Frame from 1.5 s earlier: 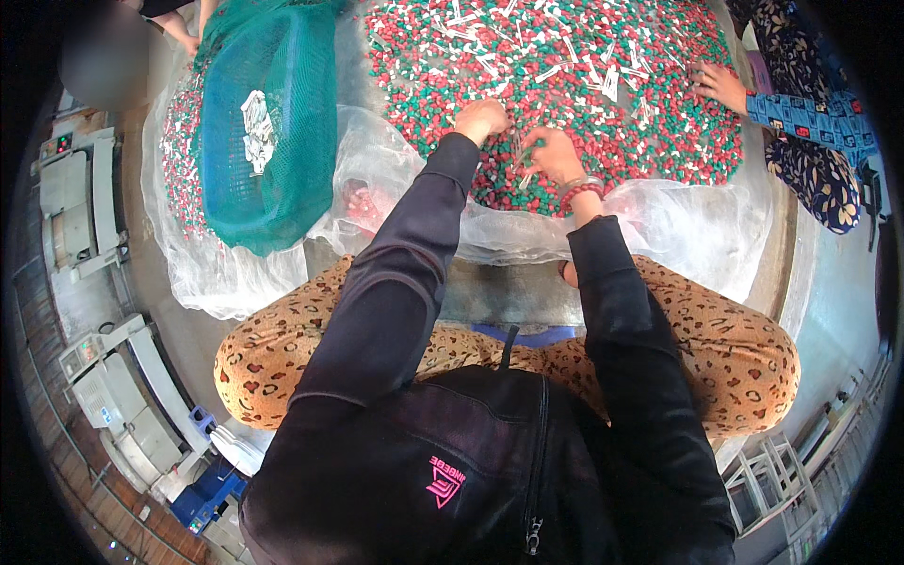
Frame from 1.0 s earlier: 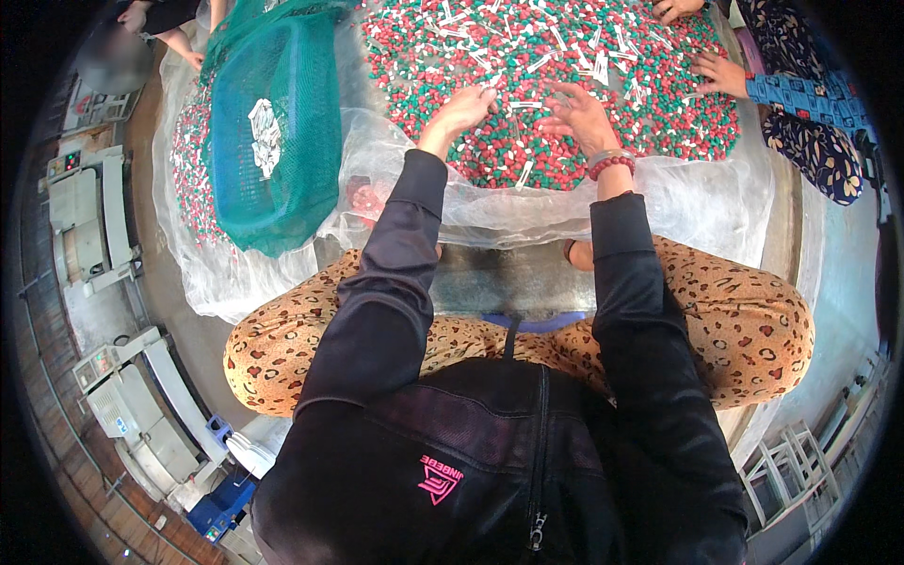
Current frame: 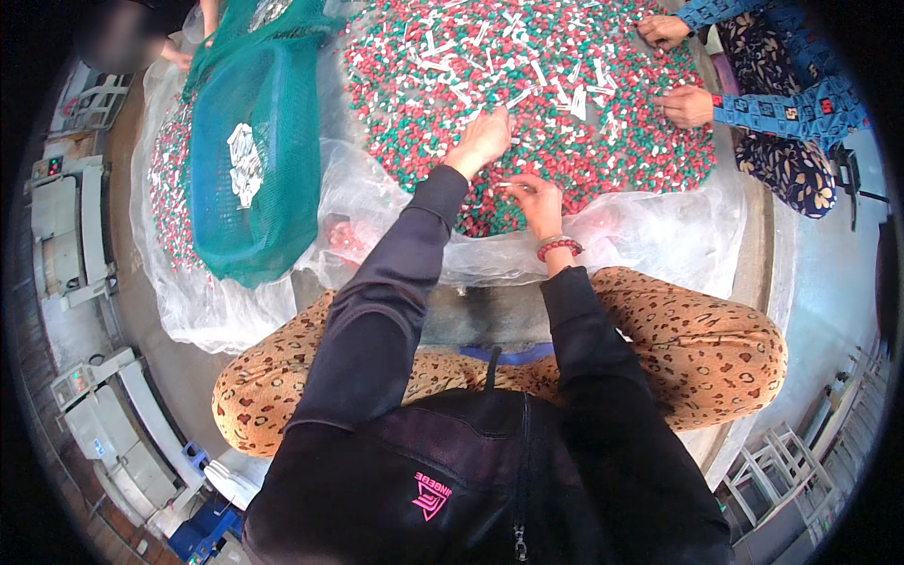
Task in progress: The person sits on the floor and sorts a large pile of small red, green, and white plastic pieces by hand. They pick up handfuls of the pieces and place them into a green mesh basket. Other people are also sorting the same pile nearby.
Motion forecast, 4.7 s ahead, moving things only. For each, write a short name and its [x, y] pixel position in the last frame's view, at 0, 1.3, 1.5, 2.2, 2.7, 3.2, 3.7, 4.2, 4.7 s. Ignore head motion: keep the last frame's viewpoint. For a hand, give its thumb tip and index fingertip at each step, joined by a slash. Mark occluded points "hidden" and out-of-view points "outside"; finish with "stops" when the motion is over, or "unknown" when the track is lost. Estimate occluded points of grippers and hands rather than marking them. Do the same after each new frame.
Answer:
left hand: [512, 124]/[499, 120] [242, 160]/[273, 112] [270, 144]/[292, 100] outside [446, 108]/[474, 79] [492, 130]/[508, 87] [474, 105]/[478, 102] [493, 165]/[479, 143] [455, 92]/[447, 98]
right hand: [511, 188]/[513, 179] outside [627, 41]/outside [567, 46]/[541, 4] [603, 124]/[600, 84] [521, 141]/[523, 100] [522, 137]/[511, 105] [537, 134]/[528, 118] [531, 110]/[525, 107]

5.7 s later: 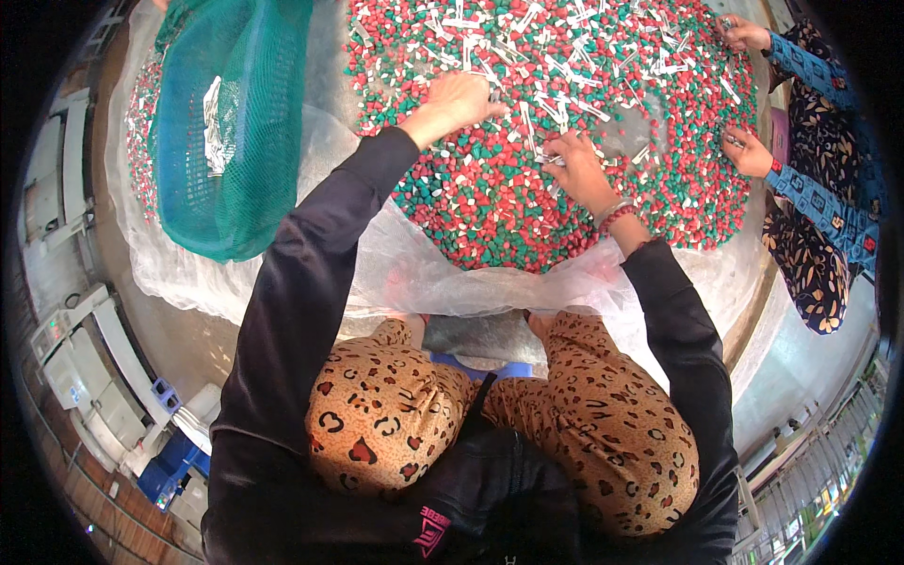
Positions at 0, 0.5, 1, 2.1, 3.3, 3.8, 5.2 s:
bunch of silver metal clips: [494, 93] [503, 78] hidden hidden [542, 166] [526, 195] [345, 69]
bunch of silver metal clips: [554, 158] [605, 149] [602, 162] [592, 105] [560, 112] [608, 124] hidden
left hand: [502, 106]/[473, 97] [510, 90]/[514, 87] [519, 140]/[512, 128] [499, 141]/[489, 123] [521, 185]/[516, 176] [515, 199]/[508, 190] [330, 25]/[342, 42]
right hand: [545, 168]/[548, 147] [611, 119]/[601, 137] [609, 132]/[581, 123] [570, 109]/[584, 118] [557, 117]/[554, 108] [586, 124]/[587, 130] [624, 109]/[609, 75]

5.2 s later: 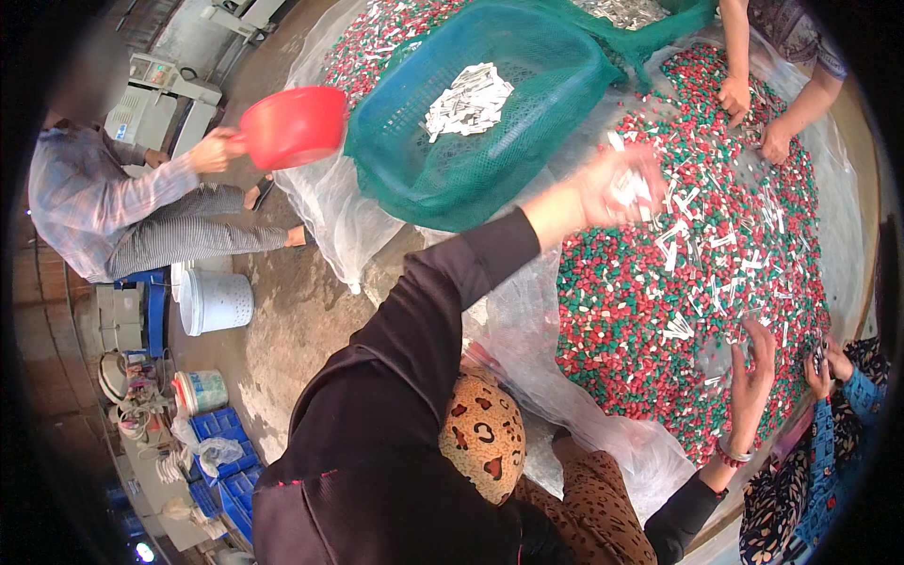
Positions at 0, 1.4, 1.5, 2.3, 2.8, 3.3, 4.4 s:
left hand: [646, 152]/[645, 173] [663, 321]/[663, 315] [664, 316]/[670, 310] [692, 294]/[680, 303] [646, 322]/[647, 309] [694, 320]/[691, 309] [680, 327]/[680, 316]
right hand: [739, 347]/[747, 321] [674, 329]/[670, 324] [684, 336]/[685, 325] [650, 348]/[643, 333] [691, 346]/[696, 332] [711, 356]/[714, 352] [708, 361]/[714, 352]

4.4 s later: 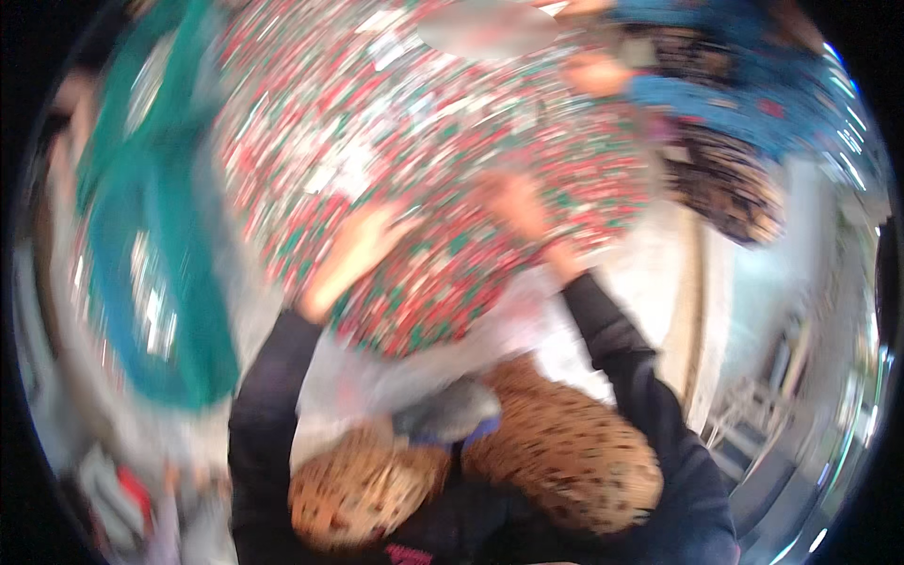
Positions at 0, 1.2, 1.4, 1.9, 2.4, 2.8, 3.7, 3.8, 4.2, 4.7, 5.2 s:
bunch of silver metal clips: hidden hidden [330, 201] [395, 201] [407, 233] [382, 269] hidden hidden hidden hidden hidden
bunch of silver metal clips: hidden hidden hidden hidden hidden hidden hidden hidden [367, 214] [353, 230] [358, 219]
bunch of silver metal clips: hidden hidden hidden hidden hidden hidden [402, 266] [399, 260] [412, 254] [430, 247] [449, 240]
left hand: [410, 226]/[404, 216] [204, 242]/[177, 203] [282, 211]/[255, 152] [390, 235]/[393, 174] [394, 255]/[391, 223] [379, 251]/[376, 241] [389, 274]/[378, 265] [380, 267]/[370, 261] [365, 215]/[356, 228] [356, 225]/[361, 231] [371, 226]/[366, 236]
right hand: [474, 201]/[471, 187] [381, 230]/[370, 164] [386, 206]/[359, 144] [401, 234]/[404, 168] [428, 239]/[411, 236] [432, 230]/[417, 240] [417, 283]/[420, 269] [416, 274]/[415, 260] [409, 281]/[421, 264] [424, 261]/[433, 247] [439, 224]/[436, 236]

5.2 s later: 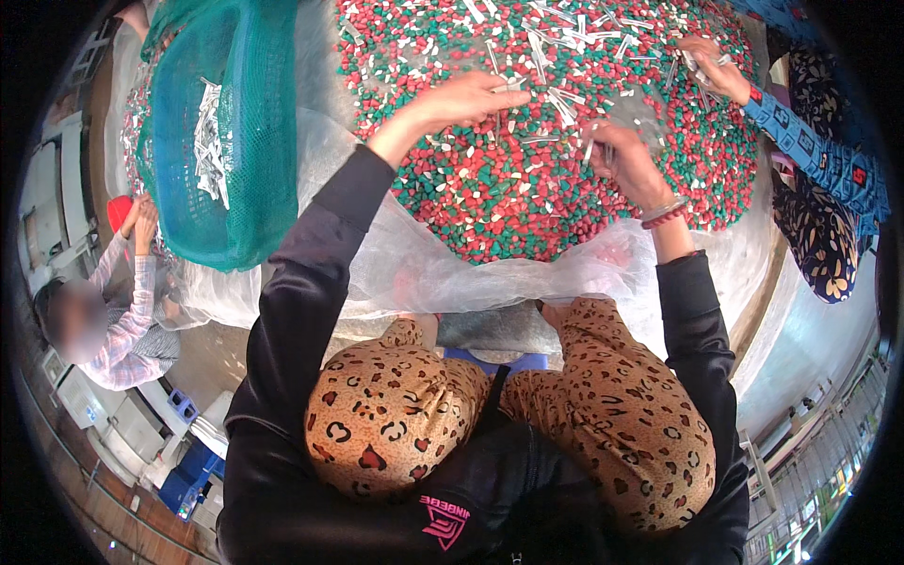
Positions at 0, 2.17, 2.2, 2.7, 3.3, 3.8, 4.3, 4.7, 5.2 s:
bunch of silver metal clips: [508, 88] [507, 100] [505, 97] [449, 75] [493, 100] [440, 65] [484, 154] [445, 57] [528, 152]
bunch of silver metal clips: [596, 150] [653, 132] [653, 130] [627, 145] [622, 121] [626, 112] [630, 102] [634, 93] [548, 52]
left hand: [524, 99]/[509, 109] [487, 101]/[490, 93] [488, 102]/[490, 94] [466, 58]/[490, 67] [496, 111]/[481, 99] [465, 71]/[460, 80] [506, 159]/[493, 169] [472, 70]/[464, 81] [531, 151]/[521, 139]
right hand: [593, 129]/[584, 141] [675, 124]/[652, 129] [670, 120]/[648, 129] [624, 114]/[596, 106] [603, 121]/[607, 118] [517, 192]/[495, 169] [623, 161]/[613, 133] [616, 89]/[614, 83] [536, 66]/[555, 48]

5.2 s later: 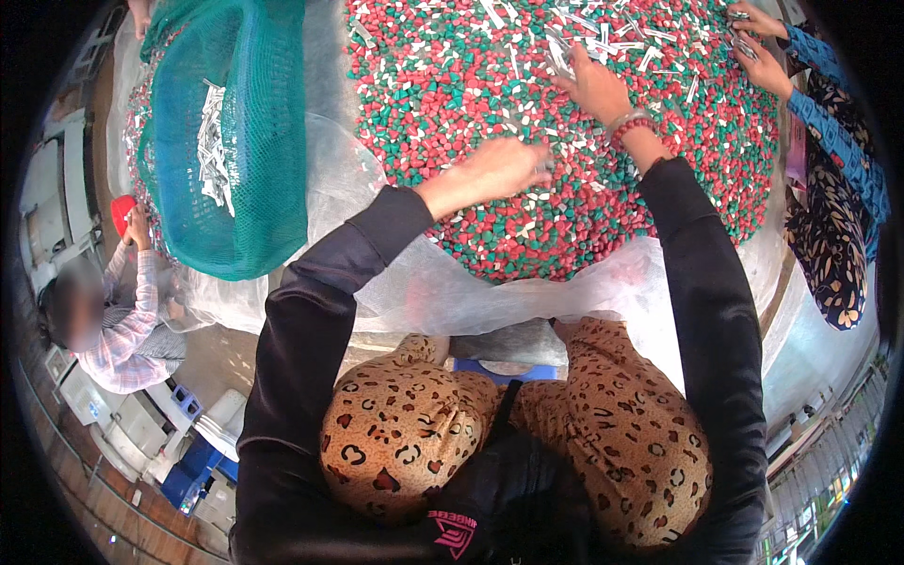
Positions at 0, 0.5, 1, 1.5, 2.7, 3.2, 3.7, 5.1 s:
bunch of silver metal clips: [544, 167] [524, 62] [539, 61] [557, 66] [547, 87] [554, 31] [541, 89] [206, 176]
bunch of silver metal clips: [565, 59] [548, 158] [595, 155] [610, 132] [610, 36] [558, 161] [621, 150] hidden
left hand: [547, 166]/[536, 152] [523, 76]/[506, 65] [532, 76]/[517, 66] [556, 79]/[542, 68] [548, 95]/[535, 81] [563, 48]/[556, 38] [556, 78]/[560, 95] [202, 189]/[225, 144]
right hand: [553, 75]/[572, 56] [555, 160]/[547, 147] [582, 139]/[575, 144] [586, 126]/[581, 138] [593, 45]/[613, 41] [549, 170]/[557, 155] [613, 130]/[601, 135] [632, 176]/[638, 72]

